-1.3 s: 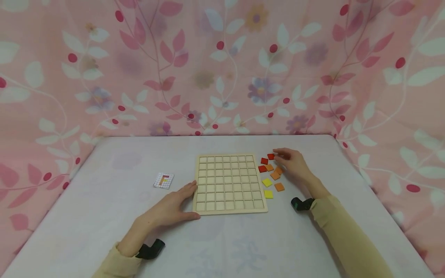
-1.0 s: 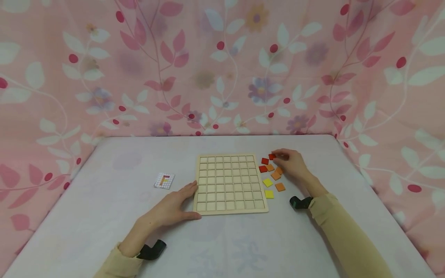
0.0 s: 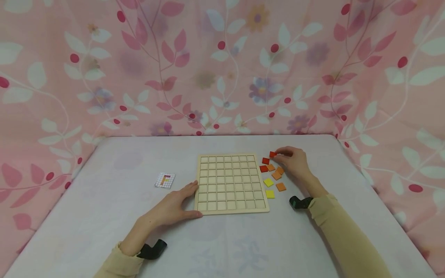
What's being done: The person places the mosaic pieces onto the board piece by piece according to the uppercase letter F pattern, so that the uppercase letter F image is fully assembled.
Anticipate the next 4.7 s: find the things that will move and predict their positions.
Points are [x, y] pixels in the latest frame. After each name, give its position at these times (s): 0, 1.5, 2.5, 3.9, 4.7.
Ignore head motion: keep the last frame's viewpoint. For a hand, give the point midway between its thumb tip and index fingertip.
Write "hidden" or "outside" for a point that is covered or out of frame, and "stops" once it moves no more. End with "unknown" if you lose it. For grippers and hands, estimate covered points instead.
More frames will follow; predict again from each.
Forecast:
red square mosaic tile: [273, 154] [235, 162] stops
right hand: [274, 154] [235, 161] [236, 163] [263, 153] [265, 159]

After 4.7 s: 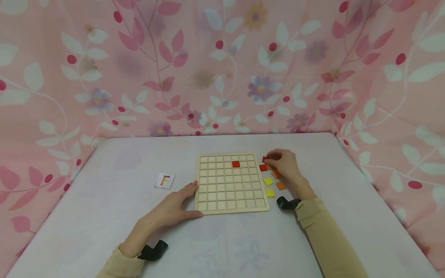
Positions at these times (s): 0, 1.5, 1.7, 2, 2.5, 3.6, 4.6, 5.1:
red square mosaic tile: [266, 159] [267, 158] [267, 158] [263, 157] [251, 156] [229, 163] stops
right hand: [265, 158] [267, 158] [267, 157] [264, 157] [252, 157] [228, 163] stops

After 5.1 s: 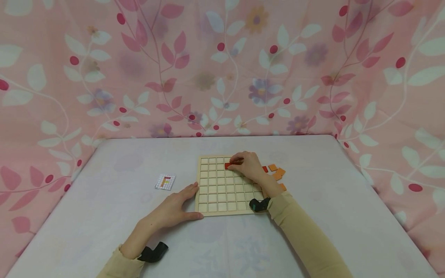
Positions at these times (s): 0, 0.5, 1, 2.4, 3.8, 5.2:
red square mosaic tile: [265, 169] [265, 169] [265, 169] [265, 169] [263, 168] [233, 160]
right hand: [227, 165] [227, 166] [228, 164] [265, 161] [264, 168] [234, 159]

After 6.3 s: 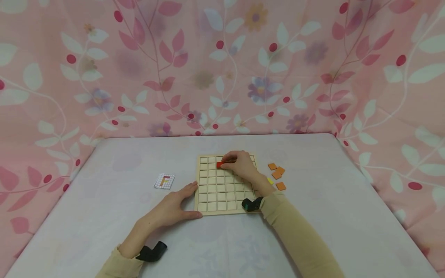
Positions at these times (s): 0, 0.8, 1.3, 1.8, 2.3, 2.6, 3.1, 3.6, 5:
right hand: [219, 164] [219, 164] [219, 164] [222, 162] [253, 155] [269, 157] [274, 162] [271, 165] [271, 166]

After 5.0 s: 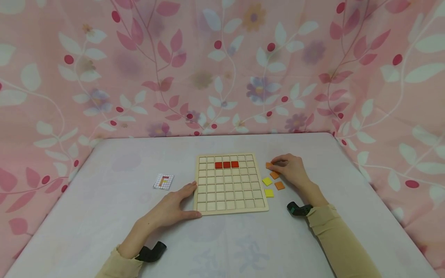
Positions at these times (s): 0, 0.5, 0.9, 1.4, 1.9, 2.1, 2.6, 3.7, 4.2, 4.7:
orange square mosaic tile: [269, 165] [269, 164] [256, 163] [239, 163] [227, 164] [223, 164] [219, 170] stops
right hand: [270, 166] [270, 164] [256, 163] [238, 162] [225, 162] [222, 163] [217, 170] stops

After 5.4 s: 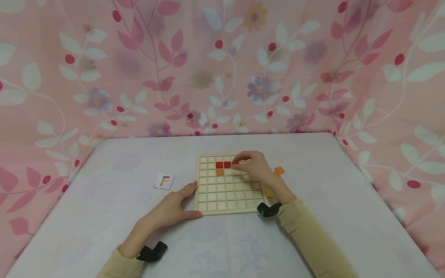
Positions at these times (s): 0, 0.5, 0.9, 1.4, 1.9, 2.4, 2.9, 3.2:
right hand: [231, 164] [255, 162] [267, 163] [276, 164] [279, 169] stops

